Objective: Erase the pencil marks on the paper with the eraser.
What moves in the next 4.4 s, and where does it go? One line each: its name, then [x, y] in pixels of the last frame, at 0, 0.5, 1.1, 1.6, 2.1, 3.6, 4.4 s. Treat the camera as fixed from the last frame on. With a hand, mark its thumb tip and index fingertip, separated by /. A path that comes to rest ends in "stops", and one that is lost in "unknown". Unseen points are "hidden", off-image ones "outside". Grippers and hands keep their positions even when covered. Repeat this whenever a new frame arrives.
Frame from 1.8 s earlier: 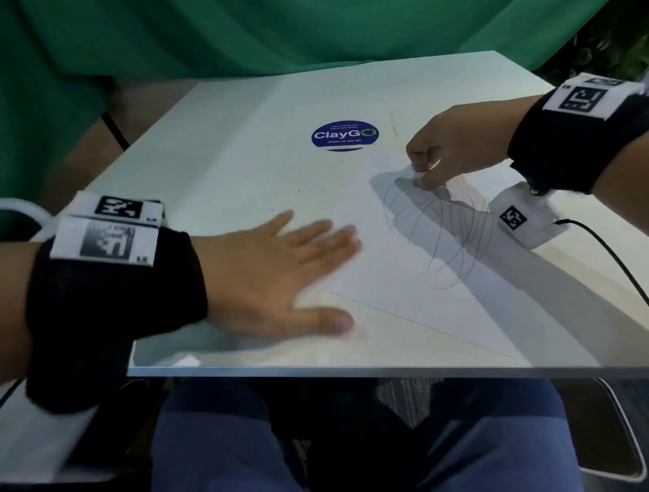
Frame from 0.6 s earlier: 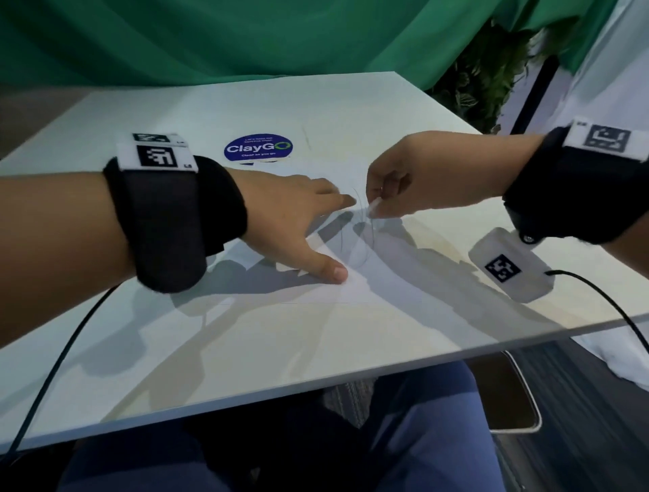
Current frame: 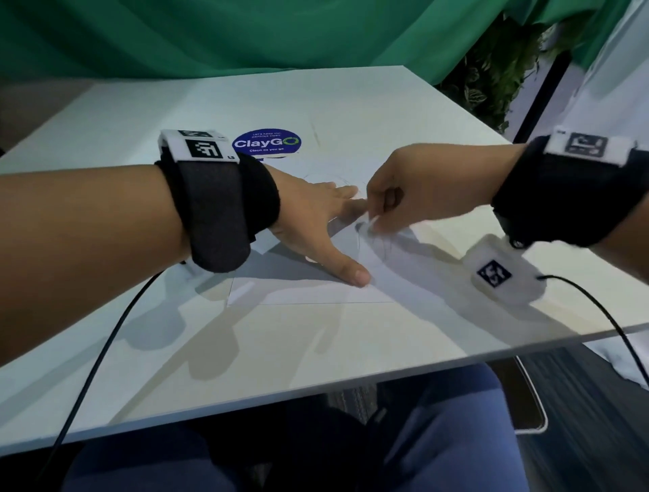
small white eraser: [370, 225] [371, 236] [371, 235] [359, 215] [351, 241] [380, 230] [388, 227]
left hand: [371, 280]/[378, 213] [373, 281]/[378, 213] [375, 280]/[378, 219] [366, 281]/[374, 209] [367, 280]/[365, 227] [368, 292]/[386, 210] [368, 293]/[386, 203]
right hand: [367, 230]/[378, 226] [375, 236]/[382, 232] [375, 236]/[383, 232] [359, 221]/[366, 217] [351, 241]/[358, 234] [381, 234]/[390, 230] [387, 235]/[397, 229]

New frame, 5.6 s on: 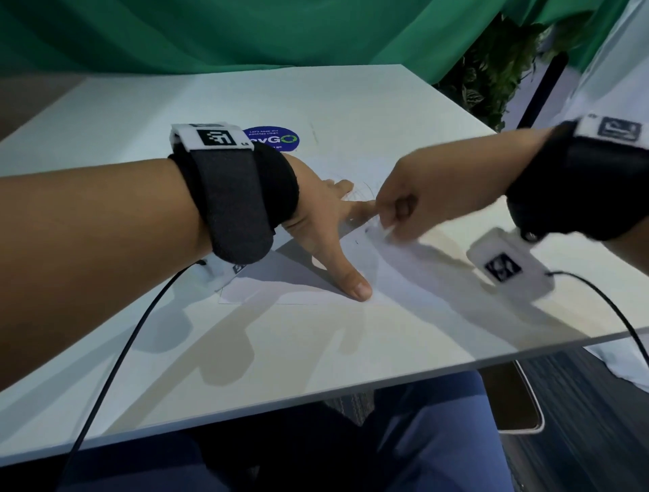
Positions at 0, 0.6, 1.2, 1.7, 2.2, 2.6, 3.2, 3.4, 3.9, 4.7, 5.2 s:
white paper sheet with pencil marks: [338, 227] [337, 227] [338, 229] [337, 229] [338, 228] [338, 227] [341, 218] [346, 205] stops
small white eraser: [386, 233] [383, 243] [367, 253] [370, 229] [372, 265] [381, 215] [399, 198] [385, 204] [374, 208] [371, 210] [376, 211]
left hand: [371, 296]/[382, 202] [369, 296]/[380, 203] [378, 308]/[378, 252] [369, 306]/[381, 225] [374, 305]/[384, 228] [373, 293]/[382, 209] [291, 237]/[299, 174] [292, 217]/[292, 170] [321, 267]/[286, 213] [303, 257]/[265, 199] [324, 243]/[286, 199]
right hand: [391, 236]/[400, 230] [387, 239]/[400, 231] [362, 253]/[374, 248] [367, 234]/[386, 226] [373, 265]/[384, 258] [378, 218]/[392, 219] [400, 202]/[403, 200] [386, 206]/[393, 203] [374, 211]/[383, 210] [381, 209]/[386, 215] [385, 211]/[391, 218]

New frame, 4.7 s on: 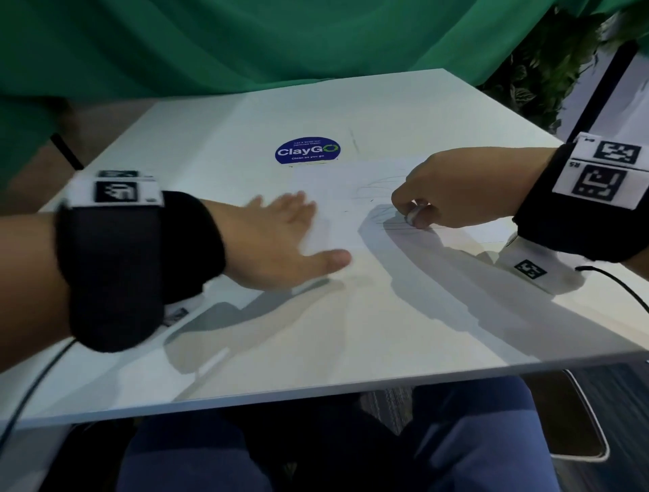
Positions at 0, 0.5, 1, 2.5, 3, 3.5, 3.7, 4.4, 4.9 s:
white paper sheet with pencil marks: [379, 207] [379, 207] [379, 207] [379, 207] [384, 209] [381, 211] [376, 212] [373, 237] [376, 236]
small white eraser: [412, 214] [417, 215] [420, 216] [420, 216] [421, 216] [451, 178] [447, 184] [446, 199] [438, 197]
left hand: [346, 257]/[311, 204] [365, 246]/[329, 204] [363, 265]/[338, 214] unknown
right hand: [422, 214]/[426, 219] [426, 215]/[432, 221] [428, 216]/[434, 222] [424, 212]/[430, 216] [426, 213]/[435, 217] [448, 180]/[458, 187] [444, 183]/[457, 186] [447, 199]/[457, 200] [441, 196]/[452, 198]

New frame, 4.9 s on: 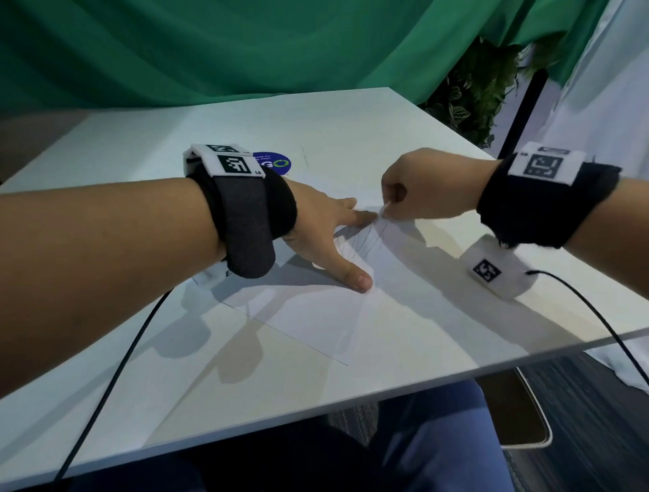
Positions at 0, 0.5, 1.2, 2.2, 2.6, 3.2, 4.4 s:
small white eraser: [383, 211] [366, 236] [386, 214] [377, 220] [373, 232] [358, 254] [372, 247]
left hand: [380, 283]/[376, 211] [379, 285]/[376, 218] [380, 282]/[375, 210] [379, 285]/[376, 213] [378, 282]/[378, 211] [381, 299]/[384, 251] [369, 296]/[382, 223]
right hand: [385, 211]/[396, 212] [370, 232]/[383, 231] [389, 216]/[401, 218] [382, 220]/[394, 219] [379, 231]/[392, 229] [362, 251]/[378, 248] [379, 247]/[393, 244]

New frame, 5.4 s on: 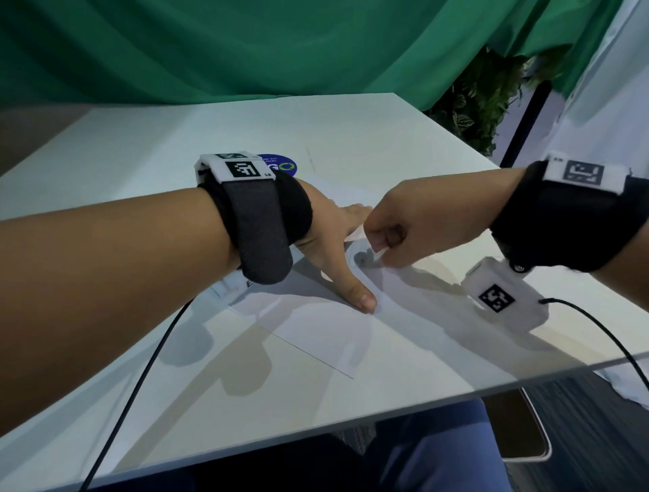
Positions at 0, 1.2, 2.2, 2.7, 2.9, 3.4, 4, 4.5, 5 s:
small white eraser: [380, 256] [378, 209] [369, 208] [361, 213] [354, 229] [368, 223] [372, 234] [364, 264] [366, 247]
left hand: [376, 309]/[381, 224] [374, 304]/[366, 208] [372, 301]/[353, 206] [372, 297]/[354, 206] [369, 302]/[352, 217] [373, 302]/[351, 210] [377, 303]/[354, 209] [379, 307]/[356, 211] [376, 306]/[359, 215]
right hand: [383, 256]/[398, 250] [381, 210]/[394, 211] [375, 208]/[386, 207] [366, 214]/[377, 215] [364, 224]/[375, 222] [372, 221]/[385, 224] [370, 236]/[389, 238] [364, 259]/[387, 258] [368, 246]/[386, 248]

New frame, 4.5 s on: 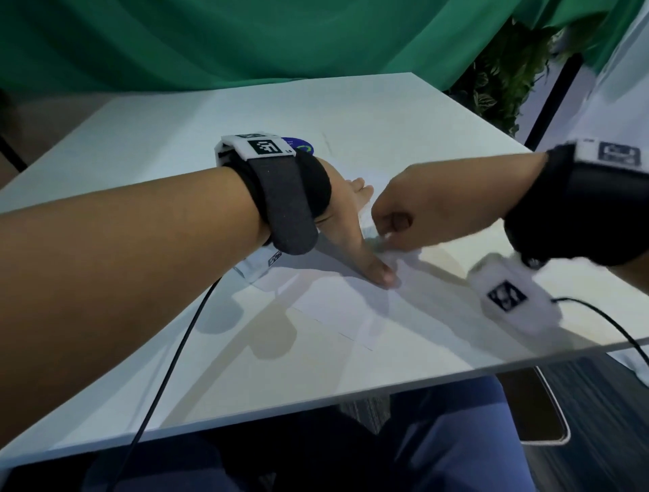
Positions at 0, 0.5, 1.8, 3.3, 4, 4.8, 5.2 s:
white paper sheet with pencil marks: [352, 238] [351, 240] [376, 283] [370, 270] [367, 258] stops
small white eraser: [382, 241] [384, 226] [431, 277] [394, 236] [387, 226] [370, 237] [368, 232]
left hand: [398, 283]/[373, 191] [395, 282]/[376, 195] [390, 340]/[387, 225] [390, 323]/[380, 214] [385, 298]/[367, 198] [384, 304]/[377, 217] [383, 303]/[371, 213]
right hand: [383, 237]/[406, 236] [387, 224]/[405, 226] [431, 275]/[432, 280] [392, 239]/[400, 241] [385, 226]/[394, 226] [373, 234]/[383, 232] [369, 231]/[380, 231]

